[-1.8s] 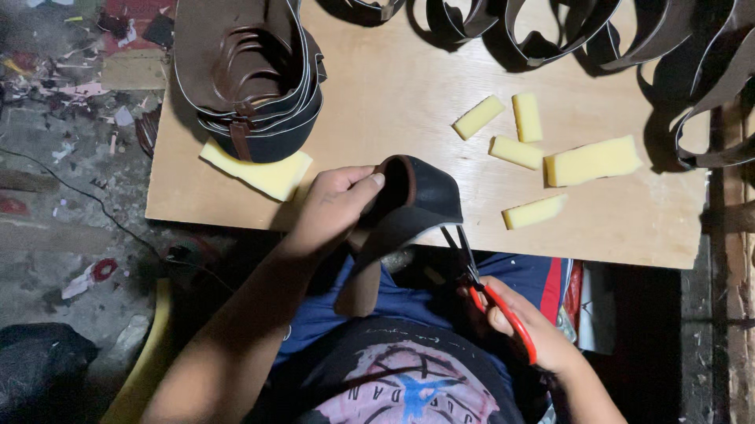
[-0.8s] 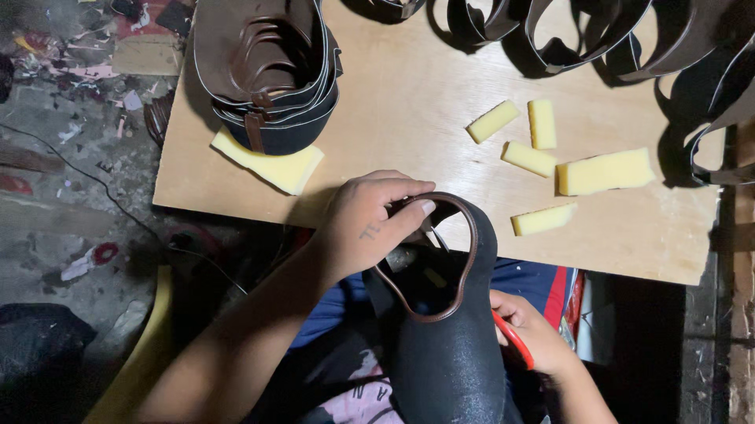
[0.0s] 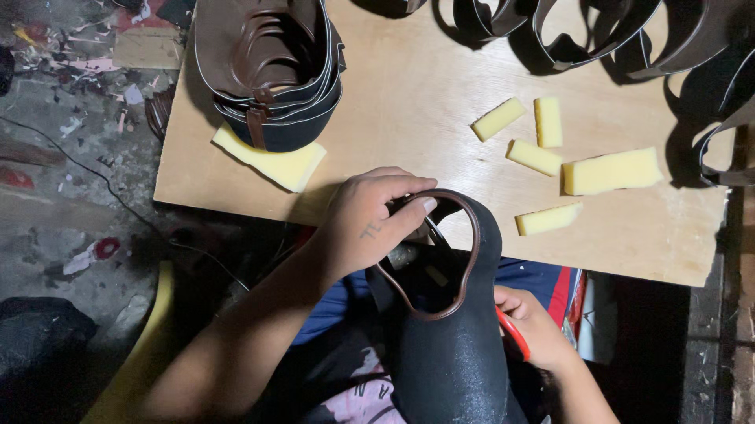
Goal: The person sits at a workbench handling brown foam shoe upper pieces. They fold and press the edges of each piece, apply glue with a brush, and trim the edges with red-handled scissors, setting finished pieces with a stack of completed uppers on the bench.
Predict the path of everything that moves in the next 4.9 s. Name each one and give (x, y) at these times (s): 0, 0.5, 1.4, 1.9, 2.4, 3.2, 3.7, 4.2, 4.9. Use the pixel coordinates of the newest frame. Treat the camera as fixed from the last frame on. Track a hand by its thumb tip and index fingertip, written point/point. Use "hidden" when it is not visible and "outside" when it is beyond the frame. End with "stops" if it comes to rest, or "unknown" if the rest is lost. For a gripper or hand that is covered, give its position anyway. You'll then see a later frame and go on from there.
brown and black shoe upper: (446, 318) (446, 316) (435, 190) (381, 270) (382, 202) (372, 199) (372, 220) (505, 308) (468, 349)
red-handled scissors: (507, 326) (507, 325) (514, 222) (534, 186) stops
left hand: (428, 204)/(430, 183) (426, 200)/(428, 181) (388, 172)/(393, 153) (406, 205)/(401, 190) (283, 163)/(292, 173) (440, 201)/(439, 200) (445, 204)/(441, 204) (456, 215)/(455, 152) (428, 246)/(422, 245)
right hand: (475, 315)/(462, 308) (477, 312)/(463, 307) (518, 261)/(535, 243) (465, 223)/(462, 214) (477, 200)/(467, 203) (454, 204)/(460, 192) (457, 204)/(464, 194) (488, 236)/(473, 229) (450, 272)/(442, 265)

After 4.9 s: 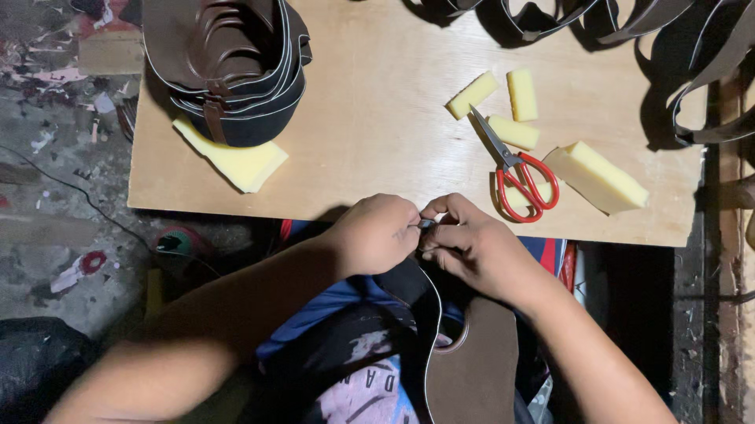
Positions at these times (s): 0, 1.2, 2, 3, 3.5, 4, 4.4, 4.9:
brown and black shoe upper: (460, 330) (448, 342) (452, 342) (392, 287) (417, 282) (386, 291) (391, 286) (386, 285)
left hand: (413, 231)/(408, 231) (414, 256)/(420, 247) (415, 253)/(426, 230) (412, 229)/(415, 216) (411, 233)/(421, 228) (402, 221)/(408, 206) (395, 213)/(406, 204) (396, 210)/(396, 200)
right hand: (436, 255)/(428, 249) (451, 273)/(458, 256) (445, 269)/(447, 260) (437, 230)/(452, 223) (437, 241)/(449, 230) (415, 245)/(441, 220) (416, 241)/(440, 222) (415, 252)/(437, 237)

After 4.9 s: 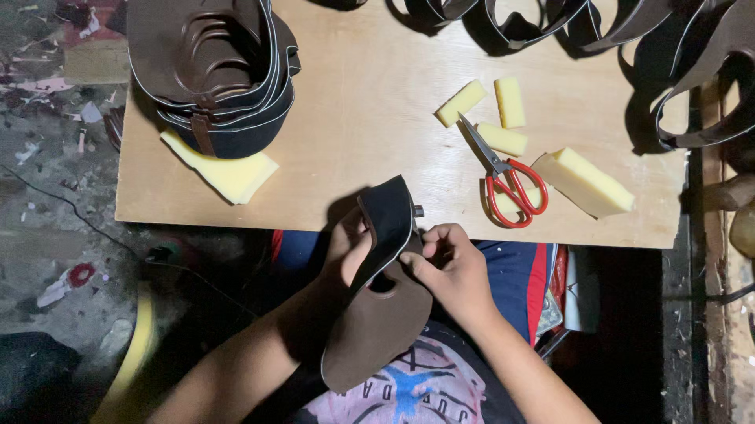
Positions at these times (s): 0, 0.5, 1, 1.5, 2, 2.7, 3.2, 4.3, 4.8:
brown and black shoe upper: (380, 292) (371, 301) (378, 303) (370, 301) (371, 303) (377, 299) (384, 286) (360, 284) (368, 287)
right hand: (408, 258)/(429, 243) (410, 248)/(429, 249) (415, 251)/(422, 245) (405, 252)/(418, 245) (416, 245)/(409, 236) (412, 262)/(420, 252) (419, 256)/(430, 255) (423, 246)/(437, 235) (434, 241)/(435, 239)

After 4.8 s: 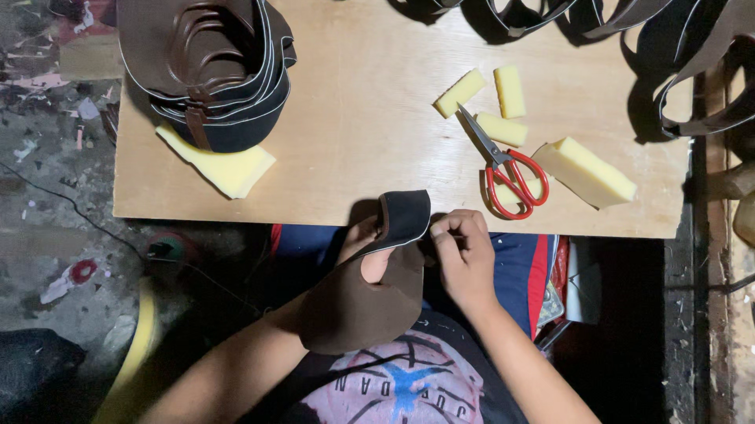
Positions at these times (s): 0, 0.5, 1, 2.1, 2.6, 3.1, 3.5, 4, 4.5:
brown and black shoe upper: (368, 280) (384, 287) (361, 270) (407, 276) (371, 282) (372, 301) (384, 293) (385, 271) (403, 292)
left hand: (408, 269)/(419, 254) (410, 239)/(418, 234) (406, 226)/(421, 240) (401, 222)/(412, 219) (396, 222)/(403, 218) (398, 233)/(404, 221) (394, 230)/(403, 223) (395, 217)/(406, 217) (403, 228)/(411, 222)
right hand: (434, 234)/(435, 232) (424, 239)/(427, 242) (431, 238)/(433, 242) (419, 246)/(426, 231) (418, 251)/(419, 245) (419, 230)/(426, 238) (414, 239)/(427, 235) (409, 248)/(422, 238) (418, 239)/(430, 231)

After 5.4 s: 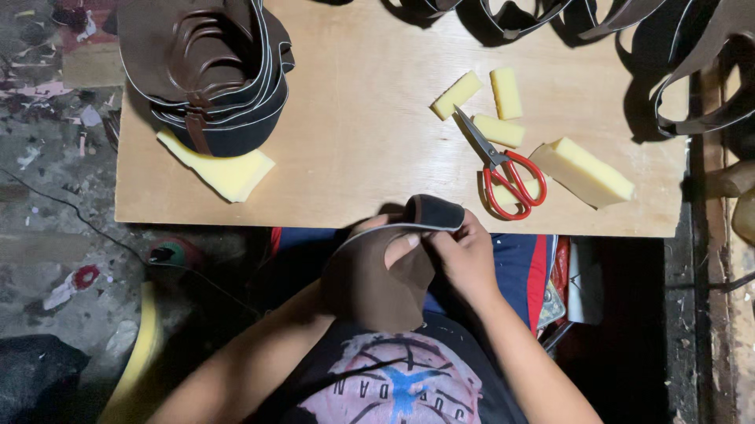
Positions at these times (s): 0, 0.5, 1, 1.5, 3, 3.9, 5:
brown and black shoe upper: (383, 261) (421, 177) (498, 208) (494, 181) (391, 298) (384, 289) (371, 300)
left hand: (407, 241)/(421, 232) (405, 218)/(416, 202) (423, 211)/(413, 164) (408, 191)/(395, 144) (388, 210)/(394, 213) (368, 196)/(362, 193) (380, 225)/(375, 201)
right hand: (429, 232)/(428, 216) (484, 187)/(492, 175) (442, 192)/(441, 184) (446, 194)/(450, 188) (404, 217)/(412, 205) (396, 218)/(404, 199) (395, 215)/(402, 211)

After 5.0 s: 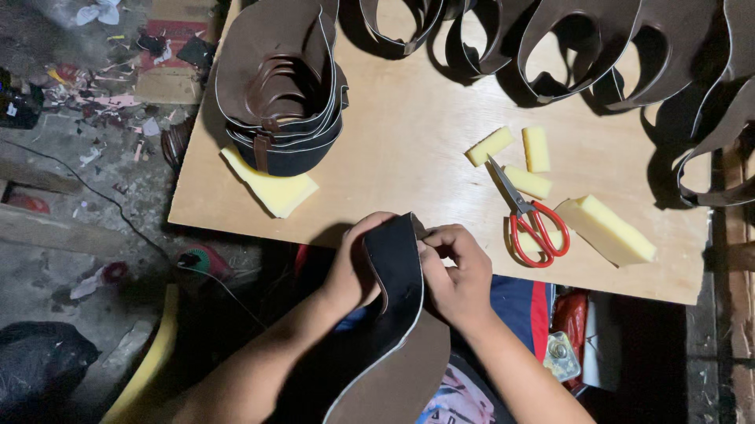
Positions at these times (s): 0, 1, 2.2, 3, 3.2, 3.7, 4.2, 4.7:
brown and black shoe upper: (389, 324) (352, 259) (488, 234) (398, 218) (483, 234) (535, 259) (468, 232) (494, 302)
left hand: (406, 253)/(403, 229) (416, 252)/(430, 230) (446, 222)/(427, 207) (408, 202)/(405, 205) (412, 222)/(411, 222) (417, 241)/(422, 237) (387, 216)/(391, 211) (384, 244)/(398, 229)
right hand: (421, 245)/(428, 242) (436, 232)/(434, 234) (454, 211)/(444, 205) (424, 250)/(423, 236) (445, 231)/(451, 202) (452, 232)/(451, 216) (444, 233)/(441, 212) (437, 258)/(432, 230)

